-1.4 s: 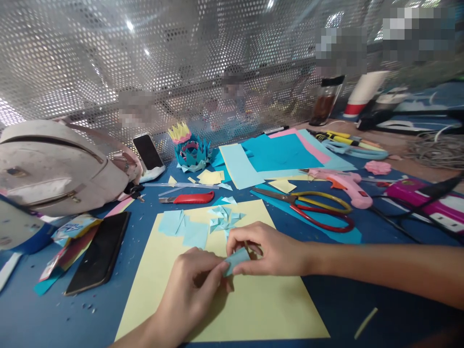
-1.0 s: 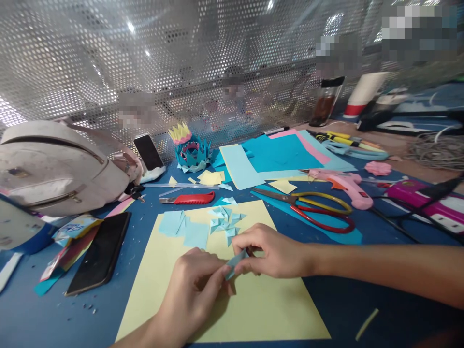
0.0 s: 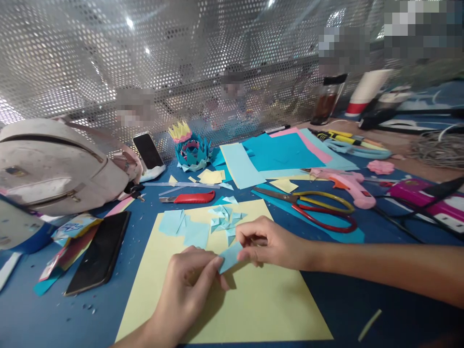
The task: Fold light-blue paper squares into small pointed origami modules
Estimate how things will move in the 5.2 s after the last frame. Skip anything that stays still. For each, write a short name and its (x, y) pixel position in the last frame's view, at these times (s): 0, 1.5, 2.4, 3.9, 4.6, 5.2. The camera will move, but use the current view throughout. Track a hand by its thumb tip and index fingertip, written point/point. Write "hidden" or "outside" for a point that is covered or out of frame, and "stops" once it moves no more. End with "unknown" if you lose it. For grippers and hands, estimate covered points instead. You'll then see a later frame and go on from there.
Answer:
light-blue paper square: (231, 257) (229, 267) (229, 255) (233, 265) (232, 260) (232, 256)
left hand: (221, 254)/(228, 291) (235, 268)/(231, 290) (227, 258)/(224, 285) (247, 269)/(234, 259) (237, 268)/(231, 251) (227, 255)/(229, 251)
right hand: (233, 260)/(250, 255) (237, 270)/(249, 271) (234, 251)/(252, 256) (235, 280)/(233, 261) (239, 267)/(232, 257) (235, 258)/(229, 250)

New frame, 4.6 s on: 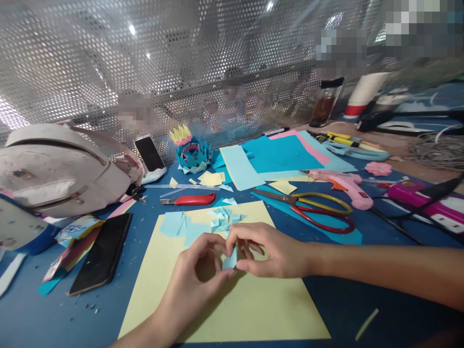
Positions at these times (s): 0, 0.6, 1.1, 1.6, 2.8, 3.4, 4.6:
light-blue paper square: (231, 260) (230, 256) (226, 256) (224, 251) (227, 264) (228, 256) (234, 272)
left hand: (236, 268)/(230, 251) (226, 255)/(228, 251) (227, 248)/(222, 240) (223, 256)/(221, 247) (222, 251)/(224, 251) (203, 240)/(209, 224) (215, 261)/(226, 268)
right hand: (237, 266)/(230, 257) (234, 258)/(228, 250) (236, 251)/(226, 245) (234, 246)/(230, 247) (233, 268)/(220, 242) (239, 244)/(237, 255) (238, 258)/(240, 267)

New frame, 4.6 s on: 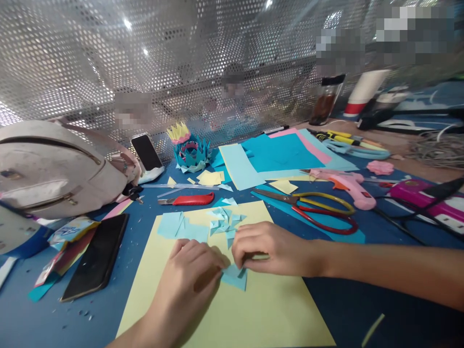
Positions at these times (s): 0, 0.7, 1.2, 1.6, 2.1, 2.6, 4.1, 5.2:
light-blue paper square: (235, 276) (235, 275) (235, 276) (236, 276) (234, 277) (238, 286) (238, 276) (237, 290)
left hand: (214, 264)/(226, 272) (225, 275)/(234, 281) (227, 275)/(238, 281) (227, 280)/(239, 281) (229, 281)/(236, 282) (208, 305)/(233, 292) (219, 265)/(221, 273) (227, 292)/(238, 294)
right hand: (238, 261)/(240, 270) (249, 267)/(247, 275) (250, 266)/(248, 276) (251, 265)/(249, 277) (247, 284)/(235, 275) (236, 310)/(218, 281) (241, 266)/(248, 266) (251, 285)/(244, 288)

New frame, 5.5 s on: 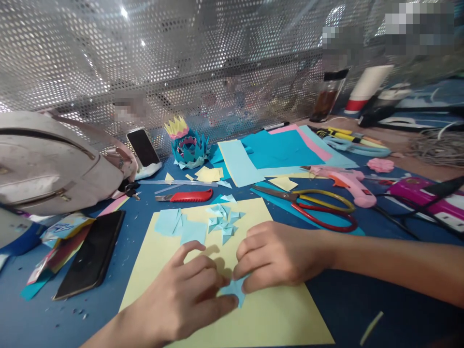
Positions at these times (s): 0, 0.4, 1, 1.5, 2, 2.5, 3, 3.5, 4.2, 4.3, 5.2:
light-blue paper square: (236, 289) (235, 291) (237, 291) (235, 296) (237, 290) (237, 289) (240, 289) (236, 259) (237, 270) (243, 278) (244, 294)
left hand: (232, 296)/(237, 296) (230, 296)/(236, 297) (235, 304)/(236, 306) (235, 313)/(238, 308) (239, 314)/(240, 308) (235, 317)/(238, 314) (239, 295)/(235, 275) (226, 277)/(239, 271) (223, 289)/(242, 286) (228, 301)/(248, 295) (225, 279)/(238, 285)
right hand: (253, 286)/(245, 289) (251, 285)/(240, 288) (248, 289)/(237, 283) (236, 333)/(210, 284) (260, 316)/(241, 279) (265, 319)/(264, 288) (245, 307)/(249, 275) (241, 256)/(261, 258) (240, 251)/(245, 257) (239, 253)/(245, 257) (240, 267)/(245, 268)

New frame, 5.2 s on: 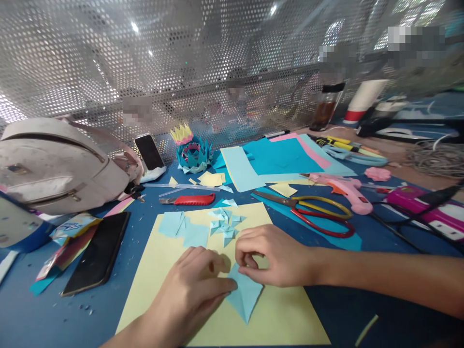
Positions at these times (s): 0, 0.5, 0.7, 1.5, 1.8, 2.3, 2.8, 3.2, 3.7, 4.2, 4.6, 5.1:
left hand: (225, 278)/(238, 284) (228, 295)/(237, 289) (229, 294)/(237, 290) (229, 294)/(235, 294) (236, 305)/(239, 292) (236, 309)/(244, 291) (235, 310)/(244, 292) (243, 313)/(240, 291) (237, 319)/(237, 295) (237, 306)/(237, 286) (237, 313)/(239, 292) (248, 332)/(242, 286)
right hand: (240, 268)/(245, 269) (240, 278)/(240, 277) (241, 282)/(241, 280) (244, 290)/(240, 285) (244, 289)/(244, 288) (241, 284)/(233, 280) (255, 289)/(265, 283) (256, 295)/(249, 284) (259, 303)/(248, 286) (258, 300)/(246, 284) (257, 291)/(246, 281) (256, 290)/(246, 281)

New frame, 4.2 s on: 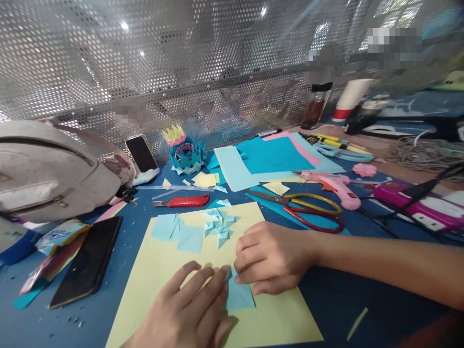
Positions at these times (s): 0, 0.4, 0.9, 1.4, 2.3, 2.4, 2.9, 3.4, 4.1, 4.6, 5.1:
left hand: (231, 308)/(231, 287) (231, 315)/(233, 293) (242, 334)/(237, 287) (241, 324)/(236, 287) (227, 314)/(227, 286) (226, 316)/(225, 290) (229, 310)/(229, 293) (227, 306)/(232, 290) (224, 302)/(231, 287) (225, 306)/(233, 285) (229, 312)/(238, 285)
right hand: (251, 301)/(241, 285) (250, 292)/(240, 282) (250, 290)/(241, 282) (248, 292)/(240, 281) (240, 276)/(246, 274) (239, 276)/(248, 274) (239, 297)/(237, 268) (236, 270)/(245, 271) (236, 275)/(245, 273) (238, 279)/(247, 278) (239, 277)/(247, 280)

